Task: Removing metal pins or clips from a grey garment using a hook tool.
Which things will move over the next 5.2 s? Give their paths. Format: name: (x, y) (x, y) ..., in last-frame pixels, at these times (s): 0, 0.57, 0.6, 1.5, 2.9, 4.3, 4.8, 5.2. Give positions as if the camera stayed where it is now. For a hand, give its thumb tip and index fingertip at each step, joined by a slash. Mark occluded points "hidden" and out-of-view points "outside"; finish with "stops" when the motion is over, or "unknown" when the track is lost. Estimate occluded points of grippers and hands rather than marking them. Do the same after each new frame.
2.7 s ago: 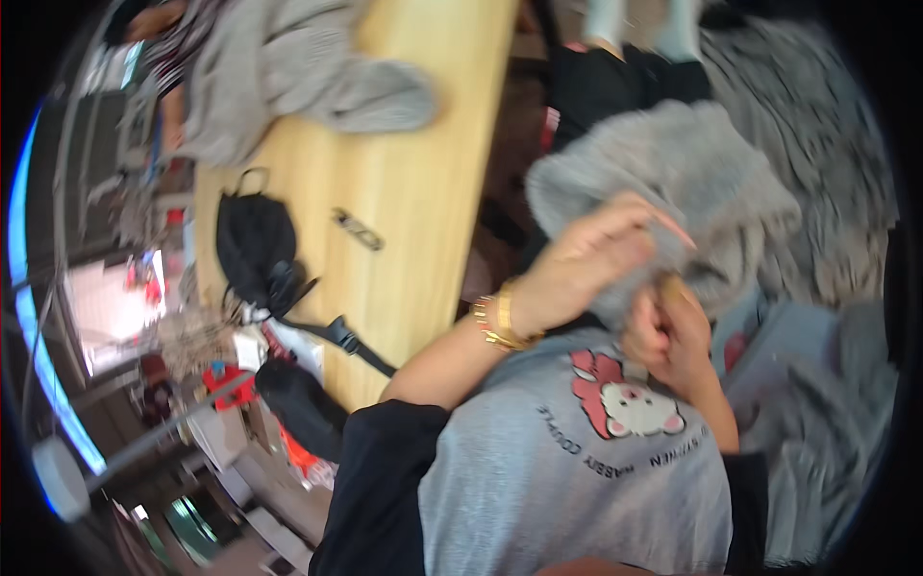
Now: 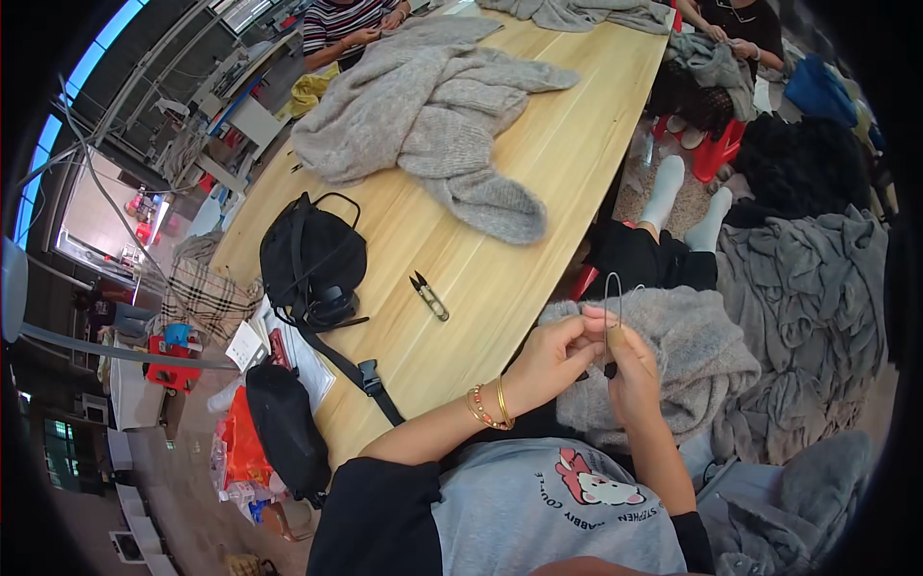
grey fuzzy knit cardigan: (678, 353) (678, 353) (678, 353) (678, 353) (659, 353) stops
wire loop hook tool: (613, 314) (590, 373) (593, 375) (628, 408) (614, 362) (658, 366) stops
wire loop hook tool: hidden (461, 336) (420, 333) hidden hidden hidden hidden hidden
left hand: (597, 345)/(605, 325) (443, 290)/(470, 291) (384, 284)/(412, 284) (551, 311)/(560, 290) (603, 344)/(611, 337) (644, 324)/(643, 317) (637, 341)/(641, 314) (637, 346)/(643, 320)
right hand: (615, 329)/(588, 324) (601, 343)/(583, 327) (601, 345)/(585, 326) (636, 381)/(618, 369) (617, 364)/(596, 375) (661, 374)/(639, 378) stops

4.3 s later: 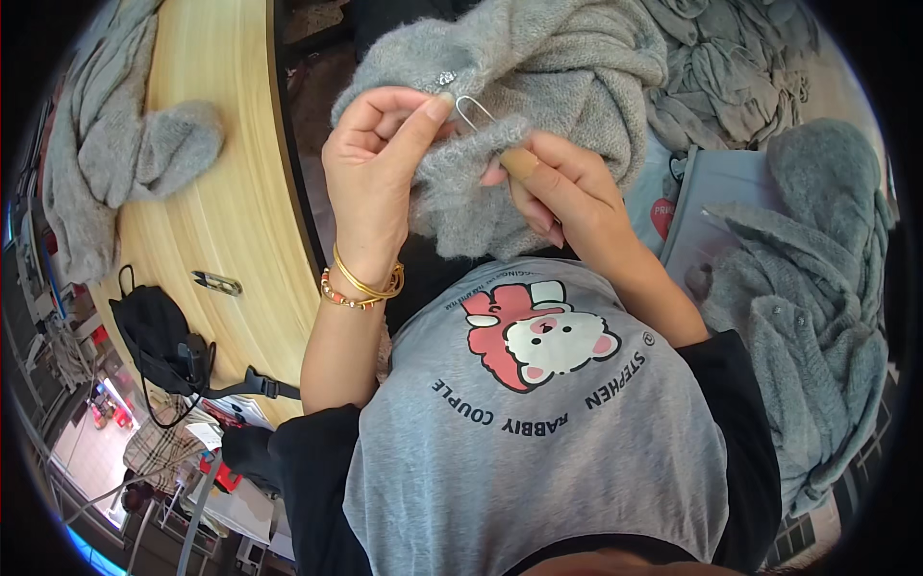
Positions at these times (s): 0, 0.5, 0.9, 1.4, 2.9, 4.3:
grey fuzzy knit cardigan: (505, 94) (501, 105) (509, 101) (504, 101) (501, 102) (510, 114)
wire loop hook tool: (505, 147) (498, 146) (507, 147) (502, 150) (518, 167) (514, 171)
left hand: (433, 104)/(424, 93) (448, 128)/(421, 91) (453, 135)/(428, 98) (450, 141)/(421, 112) (450, 128)/(427, 127) (472, 143)/(466, 152)
right hand: (517, 158)/(488, 182) (509, 138)/(487, 170) (518, 142)/(495, 174) (518, 151)/(507, 178) (523, 178)/(493, 186) (524, 174)/(499, 201)

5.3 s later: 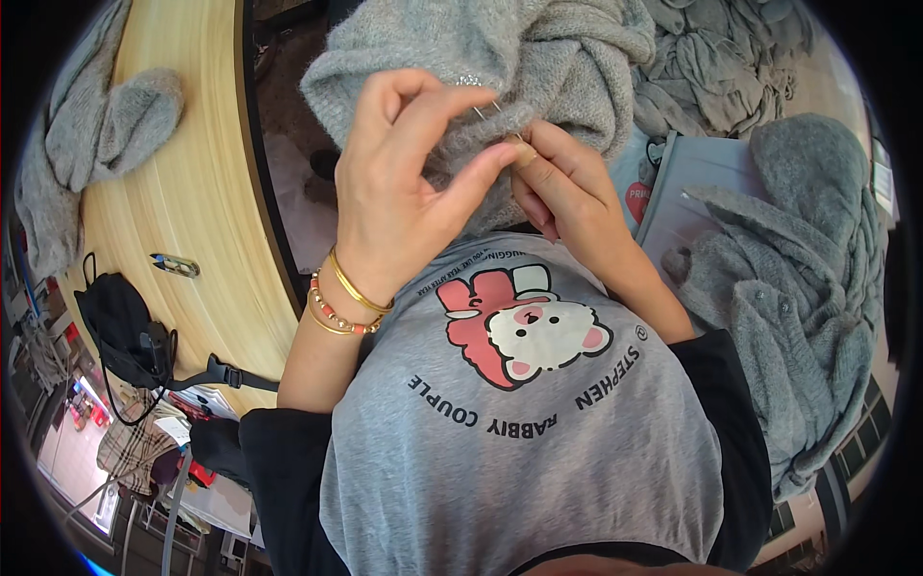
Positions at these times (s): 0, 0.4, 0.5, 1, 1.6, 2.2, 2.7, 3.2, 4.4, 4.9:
grey fuzzy knit cardigan: (487, 69) (494, 72) (494, 75) (492, 80) (491, 85) (485, 89) (486, 87) (497, 87) (485, 89) (490, 82)
wire loop hook tool: (509, 135) (500, 149) (497, 149) (497, 142) (505, 135) (512, 140) (505, 149) (503, 152) (498, 136) (479, 133)
left hand: (484, 140)/(473, 99) (471, 116)/(464, 99) (463, 106)/(456, 88) (451, 83)/(442, 72) (450, 78)/(438, 70) (454, 117)/(445, 95) (449, 118)/(443, 100) (481, 105)/(471, 94) (431, 78)/(449, 83) (442, 95)/(457, 89)
right hand: (518, 145)/(494, 164) (515, 157)/(476, 164) (515, 159)/(473, 156) (518, 161)/(466, 138) (537, 147)/(474, 140) (535, 145)/(485, 147) (525, 162)/(475, 154) (518, 171)/(478, 148) (518, 148)/(476, 157) (496, 146)/(499, 154)

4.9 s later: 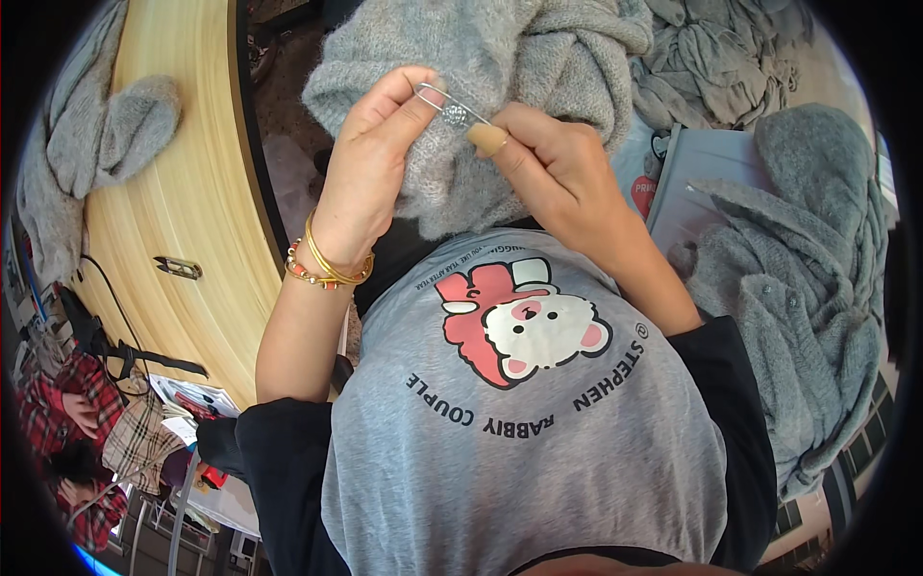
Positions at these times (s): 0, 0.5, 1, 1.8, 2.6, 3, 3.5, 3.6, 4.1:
grey fuzzy knit cardigan: (483, 75) (481, 75) (476, 83) (468, 108) (439, 122) (471, 121) (480, 125) (479, 120) (447, 109)
wire loop hook tool: (473, 127) (486, 114) (488, 105) (522, 99) (572, 93) (592, 92) (607, 91) (608, 91) (468, 151)
left hand: (434, 90)/(450, 83) (450, 109)/(457, 83) (468, 109)/(459, 100) (412, 169)/(407, 110) (254, 154)/(250, 126) (356, 150)/(353, 119) (420, 134)/(421, 117) (417, 132)/(421, 126) (368, 108)/(389, 105)
right hand: (491, 139)/(495, 148) (507, 135)/(504, 134) (507, 126)/(503, 124) (526, 130)/(507, 116) (574, 199)/(571, 176) (600, 117)/(597, 104) (612, 113)/(599, 95) (612, 115)/(601, 98) (509, 176)/(478, 113)

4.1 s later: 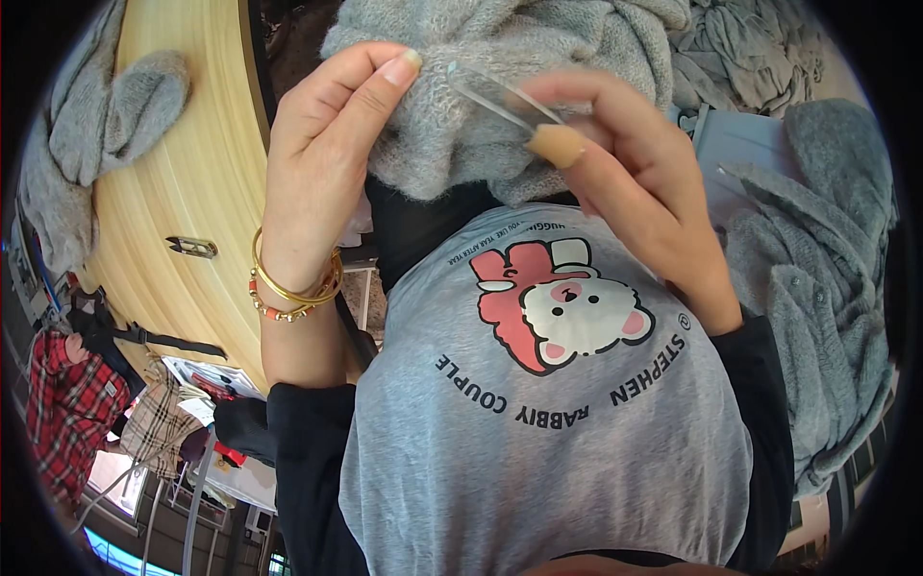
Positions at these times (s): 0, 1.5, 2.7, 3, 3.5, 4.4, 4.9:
grey fuzzy knit cardigan: (498, 72) (516, 67) (515, 36) (513, 48) (514, 56) (526, 57) (527, 48)
wire loop hook tool: (522, 118) (512, 108) (493, 86) (511, 111) (519, 107) (528, 96) (535, 96)
left hand: (410, 66)/(432, 66) (445, 57)/(457, 47) (493, 108)/(491, 95) (448, 77)/(436, 50) (433, 67)/(438, 52) (487, 74)/(472, 57) (475, 64)/(468, 43)
right hand: (566, 147)/(533, 78) (535, 127)/(511, 127) (526, 107)/(494, 120) (529, 121)/(501, 130) (546, 135)/(528, 147) (558, 115)/(527, 122) (559, 99)/(525, 121)

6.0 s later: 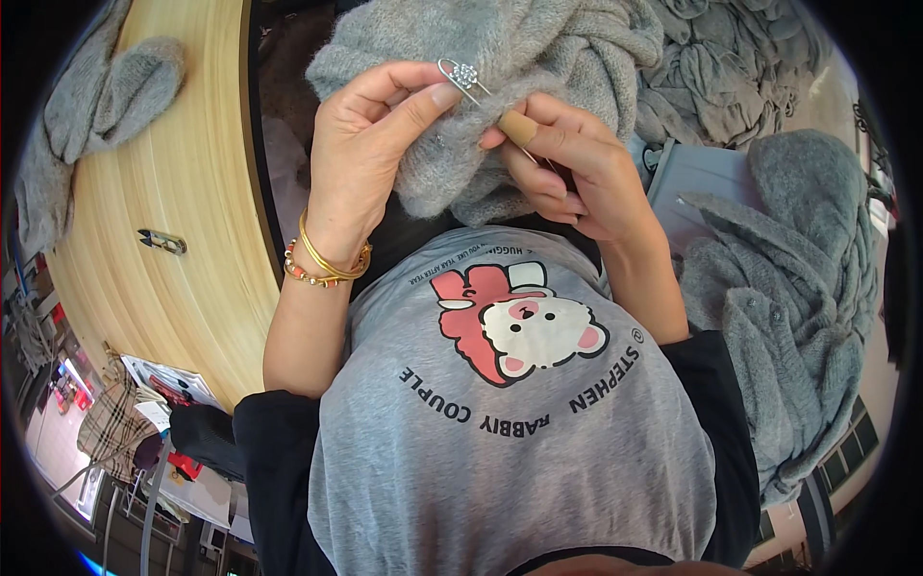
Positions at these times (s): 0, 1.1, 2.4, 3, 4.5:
wire loop hook tool: (498, 112) (488, 110) (491, 82) (486, 110) (500, 114)
left hand: (444, 96)/(447, 75) (452, 97)/(459, 76) (464, 111)/(471, 79) (452, 117)/(451, 75) (449, 79)/(454, 52)
right hand: (522, 116)/(486, 143) (512, 119)/(478, 141) (513, 101)/(488, 119) (503, 123)/(478, 124) (515, 104)/(486, 126)

